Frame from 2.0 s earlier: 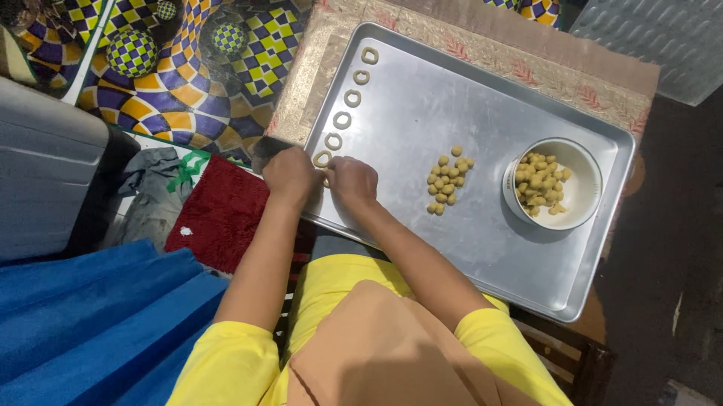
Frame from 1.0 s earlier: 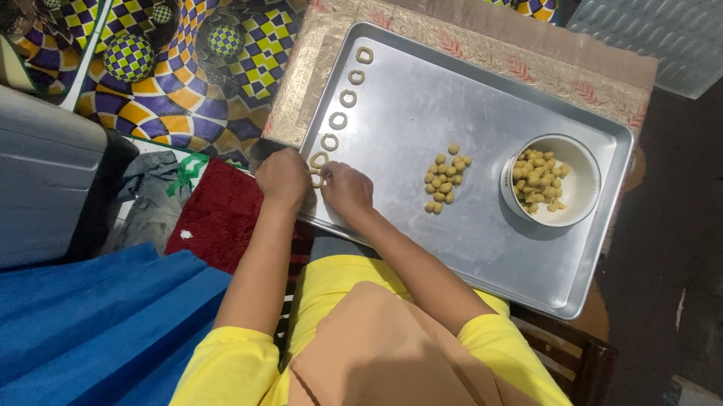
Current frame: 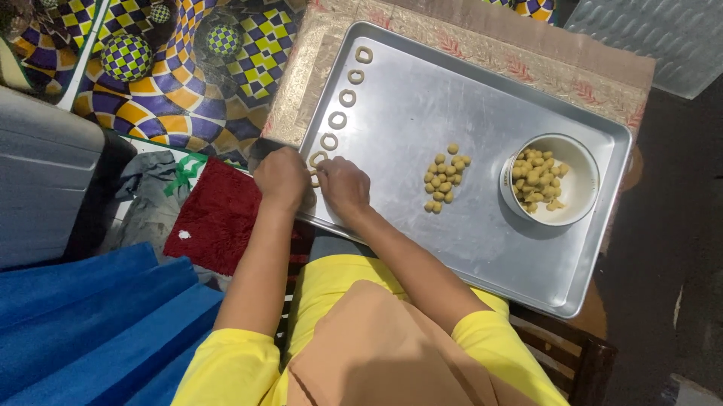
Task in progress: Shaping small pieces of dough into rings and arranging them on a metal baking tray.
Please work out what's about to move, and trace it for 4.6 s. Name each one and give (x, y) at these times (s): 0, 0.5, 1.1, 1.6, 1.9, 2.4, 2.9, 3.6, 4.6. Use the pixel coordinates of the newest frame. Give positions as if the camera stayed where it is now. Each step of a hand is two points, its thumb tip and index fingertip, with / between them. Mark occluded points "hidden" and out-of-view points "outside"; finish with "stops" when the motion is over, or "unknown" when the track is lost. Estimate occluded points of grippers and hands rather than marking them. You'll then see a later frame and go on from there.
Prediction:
small piece of yellow dough: hidden hidden hidden hidden (439, 193) hidden hidden hidden (434, 220)
left hand: (299, 174)/(299, 173) (300, 174)/(294, 173) (304, 172)/(307, 168) (309, 174)/(313, 172) (384, 154)/(385, 146) (370, 164)/(419, 150) (372, 166)/(421, 153) (390, 165)/(449, 157) (390, 171)/(451, 169)
right hand: (323, 173)/(319, 169) (316, 174)/(320, 171) (449, 199)/(456, 192) (443, 197)/(448, 193) (432, 197)/(437, 189) (396, 273)/(417, 211) (382, 272)/(405, 209) (406, 252)/(428, 205) (415, 257)/(439, 204)

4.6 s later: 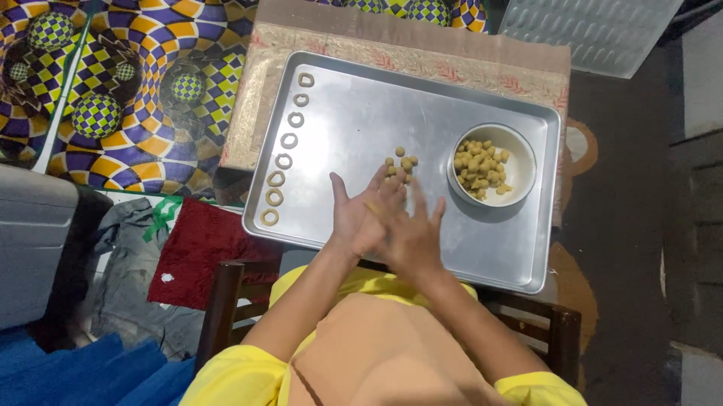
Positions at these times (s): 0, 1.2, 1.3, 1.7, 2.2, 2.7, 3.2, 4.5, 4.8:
small piece of yellow dough: (374, 211) (372, 218) (371, 218) (365, 217) hidden hidden hidden (362, 170) (349, 127)
left hand: (329, 173)/(385, 163) (325, 175)/(386, 164) (325, 175)/(387, 164) (324, 177)/(384, 166) (331, 176)/(387, 166) (327, 180)/(383, 169) (324, 180)/(383, 168) (359, 159)/(374, 159) (348, 130)/(349, 131)
right hand: (357, 246)/(374, 195) (370, 247)/(380, 187) (359, 278)/(362, 206) (358, 267)/(364, 205) (350, 290)/(348, 220) (359, 272)/(362, 206) (356, 293)/(348, 223) (365, 163)/(370, 161) (347, 141)/(346, 135)

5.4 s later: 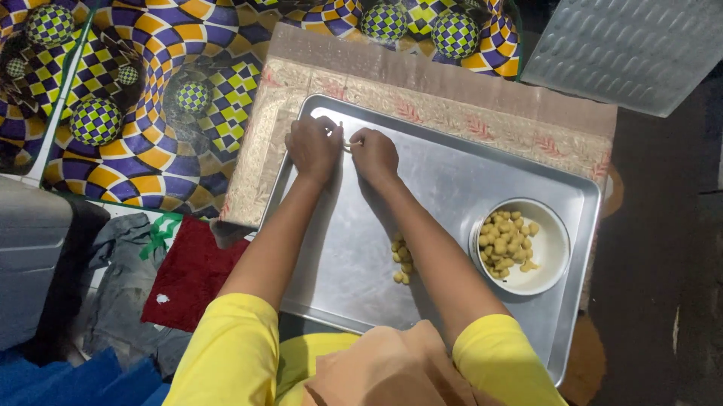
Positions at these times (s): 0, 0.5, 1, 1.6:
small piece of yellow dough: (349, 144) (348, 129) (346, 125) (345, 134)
left hand: (338, 124)/(334, 132) (346, 123)/(338, 122) (344, 124)/(340, 121) (330, 176)/(332, 162)
right hand: (355, 147)/(352, 141) (356, 126)/(360, 123) (352, 123)/(350, 120) (414, 243)/(411, 236)

